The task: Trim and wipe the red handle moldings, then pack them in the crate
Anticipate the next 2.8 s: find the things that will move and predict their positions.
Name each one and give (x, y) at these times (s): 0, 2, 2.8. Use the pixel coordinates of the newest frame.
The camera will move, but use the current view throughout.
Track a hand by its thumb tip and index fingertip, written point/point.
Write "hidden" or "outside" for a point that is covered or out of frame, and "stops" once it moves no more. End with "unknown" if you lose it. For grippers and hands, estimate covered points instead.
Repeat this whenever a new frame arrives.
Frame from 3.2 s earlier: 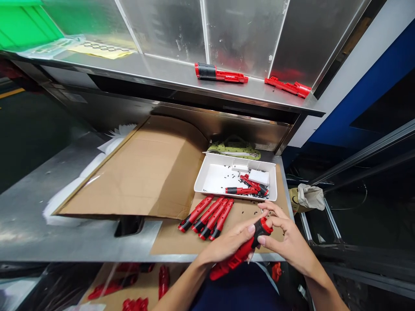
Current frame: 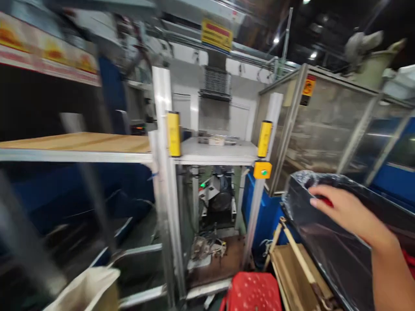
all-red handle molding: (326, 200) (304, 190) (192, 191)
right hand: (309, 201)/(304, 194) (320, 195)/(320, 187) (210, 209)/(207, 196)

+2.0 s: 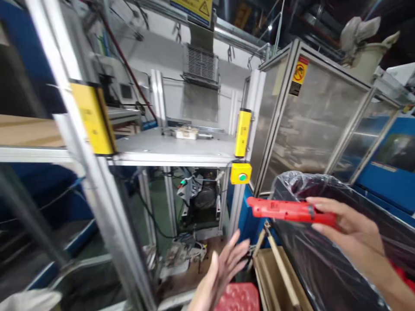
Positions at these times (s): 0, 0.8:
all-red handle molding: (292, 212) (115, 219)
left hand: (208, 242)/(235, 226) (55, 200)/(91, 185)
right hand: (313, 222)/(314, 210) (153, 241)/(148, 221)

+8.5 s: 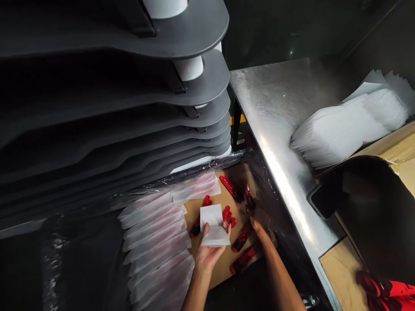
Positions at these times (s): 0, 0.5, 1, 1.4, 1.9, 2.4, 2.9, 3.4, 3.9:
red and black handle molding: hidden (260, 227) (265, 266) (259, 255) (261, 247) (258, 235) (249, 255) (242, 242) (246, 259)
white protective sleeve: (213, 226) (221, 208) (230, 206) (237, 208) (245, 206) (254, 222) (252, 248) (242, 245) (247, 253)
left hand: (214, 224)/(222, 217) (216, 206)/(224, 197) (227, 201)/(234, 195) (235, 206)/(242, 201) (242, 215)/(245, 212) unknown

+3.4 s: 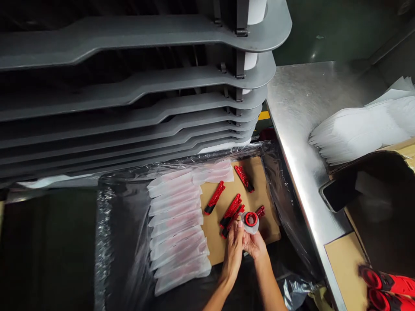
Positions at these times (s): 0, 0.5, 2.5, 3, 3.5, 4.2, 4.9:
red and black handle molding: (251, 222) (254, 236) (220, 183) stops
white protective sleeve: (250, 225) (254, 232) (220, 183) stops
white protective sleeve: hidden hidden hidden hidden (399, 218) (276, 242) (257, 227)
left hand: (243, 221)/(247, 227) (238, 227)/(241, 240) (239, 222)/(242, 212) (242, 227)/(245, 221) (274, 236)/(274, 232) (271, 256)/(267, 253) (256, 226)/(263, 237)
right hand: (244, 219)/(239, 224) (258, 217)/(252, 216) unknown

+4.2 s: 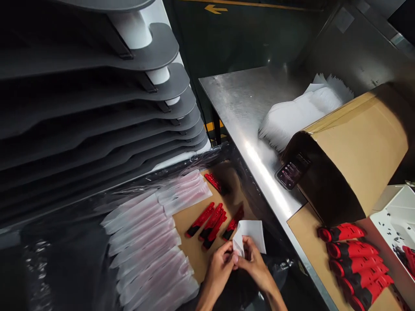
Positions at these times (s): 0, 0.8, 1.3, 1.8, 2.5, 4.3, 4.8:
red and black handle molding: (233, 222) (233, 222) (233, 222) (232, 229) (228, 244) (191, 205) (191, 206)
white protective sleeve: (249, 237) (234, 228) (189, 220) (203, 210) (225, 219) (191, 205) (191, 206)
left hand: (244, 251)/(243, 251) (231, 229)/(240, 237) (191, 221)/(197, 219) (201, 210)/(210, 205) (229, 221)/(234, 214) (178, 209)/(187, 208) (204, 233)/(208, 224)
right hand: (234, 254)/(234, 246) (248, 246)/(240, 242) (234, 233)/(236, 236) unknown

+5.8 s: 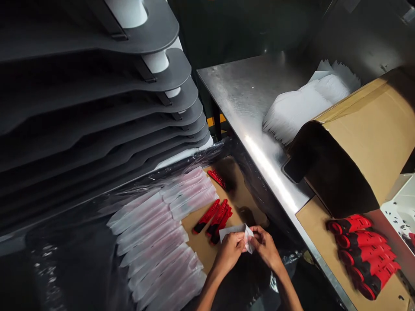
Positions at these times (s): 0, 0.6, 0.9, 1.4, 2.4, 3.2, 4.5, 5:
red and black handle molding: (206, 217) (206, 217) (206, 217) (206, 217) (206, 218) (241, 263) (261, 245) (256, 237)
white protective sleeve: (237, 236) (250, 234) (247, 231) (244, 234) (150, 235) (214, 201) (247, 210) (251, 226)
left hand: (249, 239)/(251, 242) (251, 246)/(253, 237) (252, 251)/(255, 241) (244, 219)/(250, 231) (142, 237)/(169, 220) (218, 206)/(226, 195) (250, 213)/(257, 206) (253, 224)/(259, 220)
right hand: (248, 236)/(247, 234) (260, 236)/(257, 228) (255, 239)/(250, 227) (251, 237)/(244, 235) (193, 236)/(199, 234) (240, 299)/(249, 298) (259, 264)/(267, 272) (270, 244)/(265, 253)

